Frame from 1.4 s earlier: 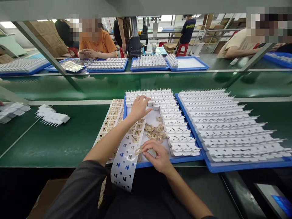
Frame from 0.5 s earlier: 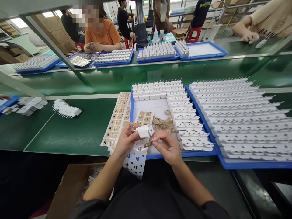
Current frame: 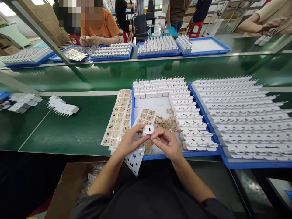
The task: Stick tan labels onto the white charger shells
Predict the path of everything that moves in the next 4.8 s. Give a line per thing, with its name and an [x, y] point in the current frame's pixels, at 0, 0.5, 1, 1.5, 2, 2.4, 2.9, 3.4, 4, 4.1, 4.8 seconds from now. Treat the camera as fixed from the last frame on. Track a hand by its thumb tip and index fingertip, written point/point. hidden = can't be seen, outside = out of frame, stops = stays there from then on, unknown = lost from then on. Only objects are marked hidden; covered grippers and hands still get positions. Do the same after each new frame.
white charger shell: [148, 130] [136, 119] [146, 123] [147, 127] [147, 127] stops
tan label: [149, 142] [149, 141] [154, 132] [151, 128] [151, 129] [151, 129] [150, 129] [149, 130] [147, 132] stops
left hand: [149, 137]/[149, 126] [139, 124]/[139, 115] [148, 131]/[149, 121] [149, 132]/[151, 122] [149, 133]/[152, 123] [149, 133]/[152, 123] [149, 132]/[152, 124] [149, 133]/[151, 125] [149, 132]/[148, 129] [149, 133]/[148, 130] [149, 133]/[148, 132]
right hand: [155, 139]/[154, 139] [154, 137]/[154, 138] [158, 130]/[158, 129] [157, 126]/[160, 120] [156, 126]/[160, 119] [155, 126]/[159, 119] [153, 127]/[158, 119] [153, 126]/[159, 117] [151, 129]/[151, 126] [151, 130]/[151, 127] [150, 131]/[150, 130]

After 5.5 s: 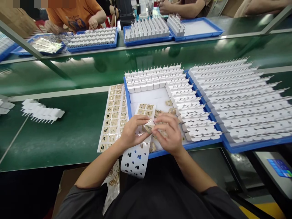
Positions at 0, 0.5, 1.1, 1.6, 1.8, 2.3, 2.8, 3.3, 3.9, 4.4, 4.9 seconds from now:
white charger shell: [149, 127] [125, 106] [30, 134] [26, 136] stops
white charger shell: [132, 90] [132, 90] [132, 90] [132, 90] [132, 90] [132, 90] [132, 90] [132, 90] [130, 89] [140, 99] [148, 117]
partly used label sheet: [139, 144] [139, 144] [136, 139] [134, 144] [136, 143] [141, 144] [150, 143] [148, 143] [131, 143] stops
tan label: [148, 128] [155, 115] hidden hidden hidden hidden hidden hidden hidden hidden hidden
tan label: hidden hidden hidden hidden hidden [147, 126] [154, 126] [152, 129] [153, 127] [154, 128] [152, 124]
left hand: [150, 130]/[148, 122] [132, 109]/[127, 99] [37, 129]/[29, 127] [103, 117]/[103, 114] [135, 122]/[128, 126] [140, 124]/[140, 116] [149, 120]/[148, 112] [145, 116]/[143, 110] [132, 91]/[128, 79] [143, 102]/[138, 97] [143, 114]/[150, 115]
right hand: [154, 132]/[152, 133] [160, 121]/[154, 116] [149, 137]/[143, 133] [150, 135]/[143, 135] [154, 129]/[148, 127] [156, 127]/[152, 121] [160, 124]/[157, 121] [159, 130]/[155, 132] [160, 128]/[156, 129] [162, 128]/[158, 130] [156, 119]/[155, 120]

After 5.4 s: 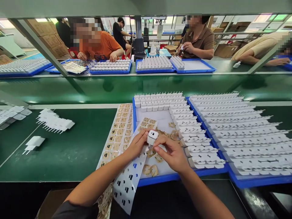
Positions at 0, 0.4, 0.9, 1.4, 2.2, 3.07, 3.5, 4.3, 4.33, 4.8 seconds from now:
white charger shell: [152, 137] [154, 137] [155, 142] [154, 141] [155, 142] [153, 141] [154, 143] stops
tan label: [152, 150] [158, 144] [157, 142] [156, 141] [156, 142] [153, 143] [154, 147] stops
left hand: [148, 132]/[154, 130] [155, 143]/[155, 131] [156, 149]/[158, 136] [157, 149]/[158, 135] [157, 149]/[159, 136] [154, 147]/[152, 138] [156, 147]/[156, 143] [157, 149]/[156, 139] [157, 150]/[156, 139] [154, 148]/[157, 143]
right hand: [157, 146]/[155, 147] [162, 142]/[161, 142] [162, 138]/[163, 136] [161, 138]/[162, 135] [159, 141]/[161, 133] [159, 141]/[156, 138] [157, 143]/[157, 142] stops

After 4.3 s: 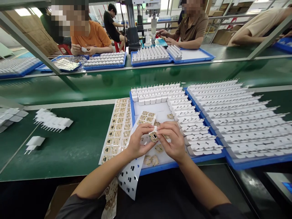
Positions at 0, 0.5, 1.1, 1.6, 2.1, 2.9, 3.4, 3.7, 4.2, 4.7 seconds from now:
white charger shell: [154, 134] [153, 135] [152, 134] [151, 134] [150, 135] [151, 134] [149, 132] [149, 128] [150, 129] [155, 132]
tan label: [154, 136] [153, 138] [154, 137] [153, 134] [152, 134] [153, 132] [152, 130] [150, 128] [150, 130] [153, 132]
left hand: [156, 140]/[154, 130] [154, 138]/[156, 133] [153, 139]/[156, 134] [155, 138]/[154, 130] [155, 137]/[154, 128] [154, 136]/[153, 127] [154, 135]/[151, 126] [151, 133]/[149, 125] [151, 133]/[150, 126] [154, 136]/[153, 127]
right hand: [159, 134]/[155, 134] [157, 134]/[156, 132] [158, 133]/[157, 133] [160, 132]/[157, 128] [158, 133]/[155, 130] [158, 132]/[156, 128] [157, 132]/[154, 127] [156, 133]/[152, 126] [156, 133]/[150, 126] [161, 129]/[158, 123]

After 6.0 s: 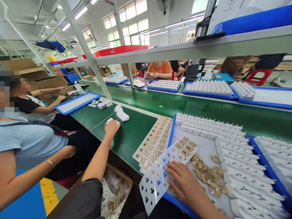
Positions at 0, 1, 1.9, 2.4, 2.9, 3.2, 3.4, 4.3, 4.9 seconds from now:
white charger shell: [183, 128] [183, 128] [183, 128] [183, 128] [183, 128] [188, 133] [196, 154] [195, 162] [195, 162]
partly used label sheet: [165, 170] [160, 170] [185, 193] [179, 177] [170, 171] stops
tan label: hidden hidden [183, 161] [188, 165] [188, 163] [191, 166] [192, 167] [197, 164] [196, 164]
left hand: [120, 124]/[119, 121] [170, 148]/[170, 139] [184, 157]/[181, 158] [177, 143]/[173, 148] [183, 130]/[184, 122] [189, 136]/[186, 131] [193, 150]/[192, 143] [195, 171]/[202, 157] [195, 171]/[202, 157]
right hand: [171, 177]/[165, 170] [176, 171]/[170, 164] [187, 164]/[186, 158] [195, 169]/[192, 168] [193, 166]/[191, 165] [196, 165]/[194, 164] [199, 168]/[199, 167] [204, 164]/[204, 163] [204, 163]/[203, 163]

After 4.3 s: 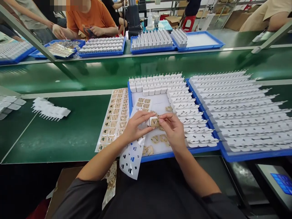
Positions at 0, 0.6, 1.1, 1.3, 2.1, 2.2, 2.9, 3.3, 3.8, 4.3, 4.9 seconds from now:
white charger shell: [153, 122] [153, 122] [153, 122] [152, 123] [152, 124] [152, 125] [151, 126] [148, 118] [88, 103] [57, 111] [65, 114]
partly used label sheet: [136, 141] [136, 141] [136, 141] [136, 141] [136, 141] [136, 141] [136, 141] [136, 141] [132, 141] [135, 141] [129, 140]
tan label: [155, 122] [154, 123] [154, 123] [153, 123] [151, 127] [151, 127] [152, 125] [158, 122] hidden hidden hidden
left hand: [155, 128]/[157, 114] [155, 129]/[158, 114] [155, 129]/[158, 115] [156, 128]/[158, 116] [155, 128]/[153, 122] [155, 128]/[154, 123] [156, 129]/[153, 121] [151, 123]/[148, 113] [105, 101]/[98, 94] [86, 107]/[82, 102] [130, 113]/[127, 116]
right hand: [160, 119]/[160, 119] [160, 119]/[160, 119] [157, 120]/[159, 119] [158, 121]/[159, 119] [154, 124]/[154, 120] [154, 124]/[155, 121] [156, 123]/[154, 119] [162, 123]/[160, 121] [146, 130]/[140, 126] [140, 142]/[135, 141] [146, 131]/[140, 126]

